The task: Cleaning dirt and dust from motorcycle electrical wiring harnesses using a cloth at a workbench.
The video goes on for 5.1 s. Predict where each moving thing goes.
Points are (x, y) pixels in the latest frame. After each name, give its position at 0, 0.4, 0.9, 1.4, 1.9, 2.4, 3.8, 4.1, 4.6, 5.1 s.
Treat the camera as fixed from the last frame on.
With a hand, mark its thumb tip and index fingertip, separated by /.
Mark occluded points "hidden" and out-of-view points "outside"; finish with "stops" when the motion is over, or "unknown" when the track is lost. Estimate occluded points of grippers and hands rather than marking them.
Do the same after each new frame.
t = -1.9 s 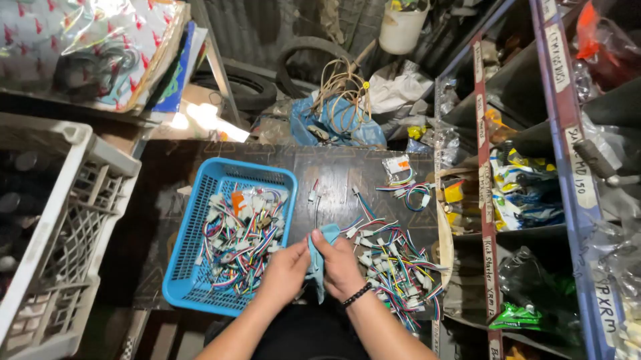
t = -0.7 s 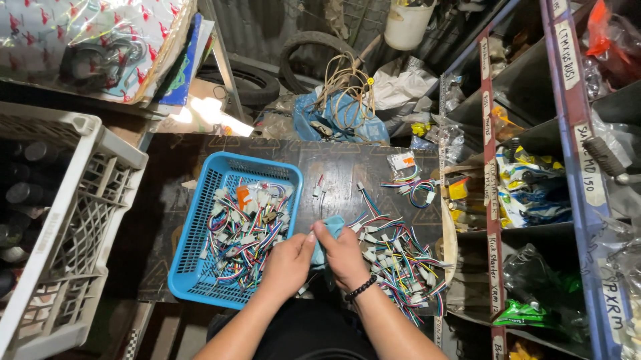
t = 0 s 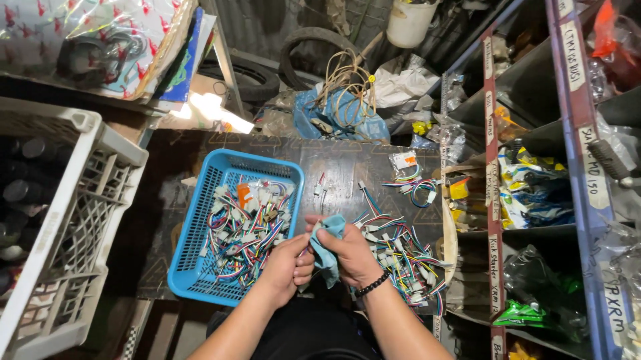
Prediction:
light blue cloth: (327, 248) (329, 247) (321, 246) (320, 245) (319, 240) (316, 242) (306, 259) (334, 262) (381, 266) (379, 229)
wiring harness with white connectors: (306, 252) (315, 244) (309, 249) (306, 257) (304, 257) (300, 249) (293, 243) (320, 239) (359, 243) hidden
left hand: (306, 236)/(308, 248) (314, 240)/(320, 245) (313, 239)/(318, 240) (305, 235)/(313, 245) (300, 228)/(302, 243) (294, 239)/(303, 251) (304, 251)/(296, 232) (324, 248)/(322, 243) (367, 244)/(365, 240) (376, 208)/(367, 201)
right hand: (318, 235)/(311, 219) (335, 217)/(319, 222) (323, 220)/(317, 221) (319, 227)/(313, 223) (320, 224)/(310, 213) (313, 225)/(305, 220) (303, 235)/(300, 235) (330, 249)/(330, 243) (380, 252)/(376, 253) (384, 210)/(381, 216)

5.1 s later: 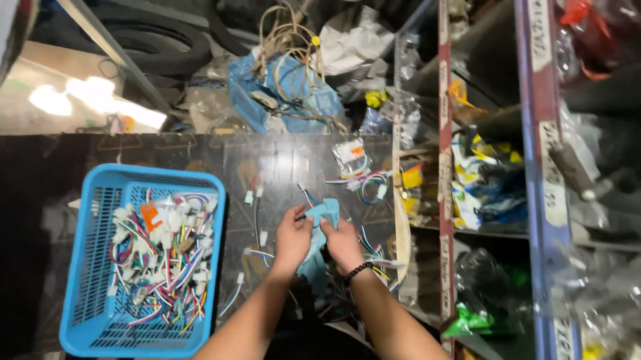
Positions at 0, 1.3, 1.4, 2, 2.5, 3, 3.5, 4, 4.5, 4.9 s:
light blue cloth: (317, 240) (267, 279) (261, 286) (235, 298) (234, 294) (236, 309) (239, 300) (238, 303) (242, 303) (246, 302)
wiring harness with white connectors: (306, 202) (254, 254) (245, 265) (221, 290) (206, 301) (207, 305) (212, 309) (211, 312) stops
left hand: (311, 218)/(302, 208) (255, 255)/(255, 242) (247, 263)/(248, 252) (229, 283)/(231, 272) (218, 290)/(221, 285) (223, 298)/(225, 292) (228, 297)/(227, 297) (228, 301)/(229, 300) (228, 304)/(227, 306) (229, 301)/(231, 299)
right hand: (322, 218)/(320, 224) (275, 261)/(265, 259) (272, 268)/(263, 263) (260, 270)/(235, 267) (240, 290)/(230, 287) (234, 285)/(229, 283) (236, 287)/(226, 279) (233, 290)/(224, 285) (239, 286)/(231, 286) (246, 284)/(237, 281)

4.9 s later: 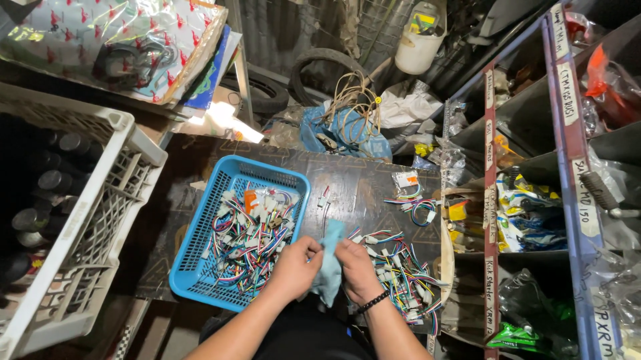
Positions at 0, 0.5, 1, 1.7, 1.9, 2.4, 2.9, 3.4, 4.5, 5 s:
light blue cloth: (330, 262) (338, 254) (329, 249) (340, 236) (331, 237) (327, 232) (306, 231) (302, 226) (305, 236) (299, 231)
wiring harness with white connectors: (317, 254) (322, 248) (318, 248) (322, 245) (319, 251) (315, 254) (298, 258) (292, 253) (286, 250) (279, 240)
left hand: (319, 256)/(319, 257) (318, 247)/(320, 246) (318, 244)/(320, 249) (319, 247)/(324, 252) (319, 246)/(322, 253) (316, 252)/(316, 257) (296, 255)/(297, 259) (290, 250)/(293, 254) (285, 254)/(284, 264) (283, 249)/(274, 250)
right hand: (333, 247)/(324, 244) (353, 229)/(346, 231) (338, 238)/(330, 240) (349, 229)/(341, 232) (338, 238)/(328, 242) (326, 245)/(322, 243) (308, 238)/(300, 235) (300, 235)/(295, 238) (302, 238)/(297, 240) (296, 232)/(294, 239)

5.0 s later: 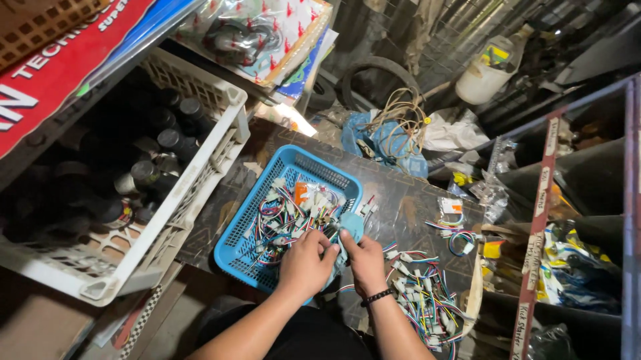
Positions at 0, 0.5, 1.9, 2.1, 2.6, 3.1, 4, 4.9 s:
light blue cloth: (348, 235) (363, 260) (413, 253) (414, 249) (415, 250) (393, 272) (379, 260) (383, 258)
wiring harness with white connectors: (332, 240) (353, 256) hidden hidden hidden hidden hidden hidden
wiring harness with white connectors: hidden hidden (401, 242) (400, 241) (400, 242) (377, 260) (365, 266) (368, 261)
left hand: (334, 250)/(324, 249) (351, 260)/(342, 263) (403, 259)/(394, 243) (406, 257)/(396, 242) (391, 253)/(395, 243) (379, 271)/(383, 263) (366, 267)/(370, 273) (377, 258)/(375, 262)
right hand: (346, 235)/(340, 241) (374, 242)/(365, 247) (411, 245)/(403, 244) (412, 243)/(406, 244) (410, 246)/(403, 248) (396, 254)/(389, 263) (378, 249)/(373, 254) (391, 245)/(383, 245)

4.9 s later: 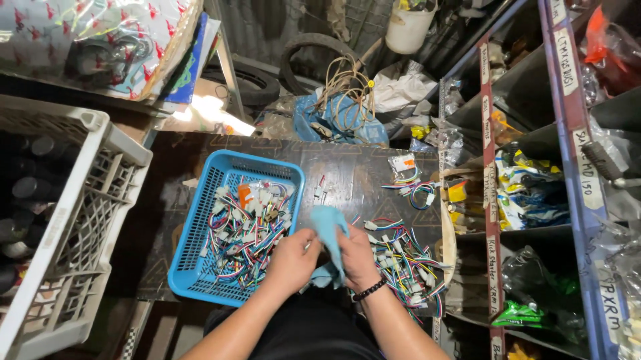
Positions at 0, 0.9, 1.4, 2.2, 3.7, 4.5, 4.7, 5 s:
light blue cloth: (330, 240) (335, 242) (334, 246) (338, 245) (331, 247) (345, 245) (361, 244) (336, 244)
wiring harness with white connectors: (311, 248) (313, 244) (315, 247) (323, 246) (313, 252) (323, 243) (325, 242) (322, 248)
left hand: (318, 242)/(320, 247) (315, 238)/(320, 241) (314, 241)/(320, 252) (323, 248)/(328, 254) (323, 248)/(331, 246) (327, 249)/(323, 256) (316, 239)/(325, 250) (322, 243)/(330, 256)
right hand: (334, 225)/(328, 226) (340, 228)/(333, 224) (338, 229)/(330, 231) (341, 227)/(334, 234) (333, 230)/(331, 236) (352, 222)/(334, 232) (363, 221)/(347, 218) (344, 228)/(333, 241)

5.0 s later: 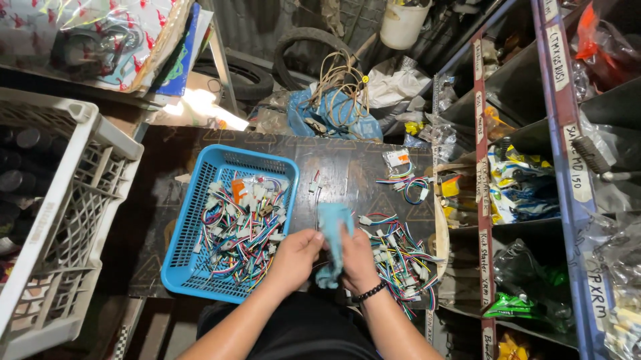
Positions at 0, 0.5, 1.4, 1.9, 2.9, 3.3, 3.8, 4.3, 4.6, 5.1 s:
light blue cloth: (334, 238) (327, 240) (325, 234) (331, 234) (331, 236) (331, 234) (333, 230) (322, 231) (323, 240) (326, 244)
wiring harness with white connectors: (319, 242) (311, 247) (312, 244) (316, 237) (319, 233) (316, 227) (305, 216) (310, 219) (310, 232) (317, 237)
left hand: (320, 237)/(328, 250) (320, 248)/(322, 252) (314, 246)/(310, 243) (320, 242)/(318, 238) (320, 240)/(316, 243) (312, 237)/(315, 233) (303, 224)/(307, 220) (308, 226)/(310, 223) (316, 234)/(318, 231) (323, 233)/(328, 241)
right hand: (341, 222)/(331, 235) (327, 221)/(330, 234) (327, 229)/(325, 237) (333, 215)/(331, 228) (334, 217)/(328, 226) (317, 221)/(318, 224) (356, 201)/(331, 202) (331, 211)/(318, 217) (324, 218)/(322, 215) (329, 220)/(325, 219)

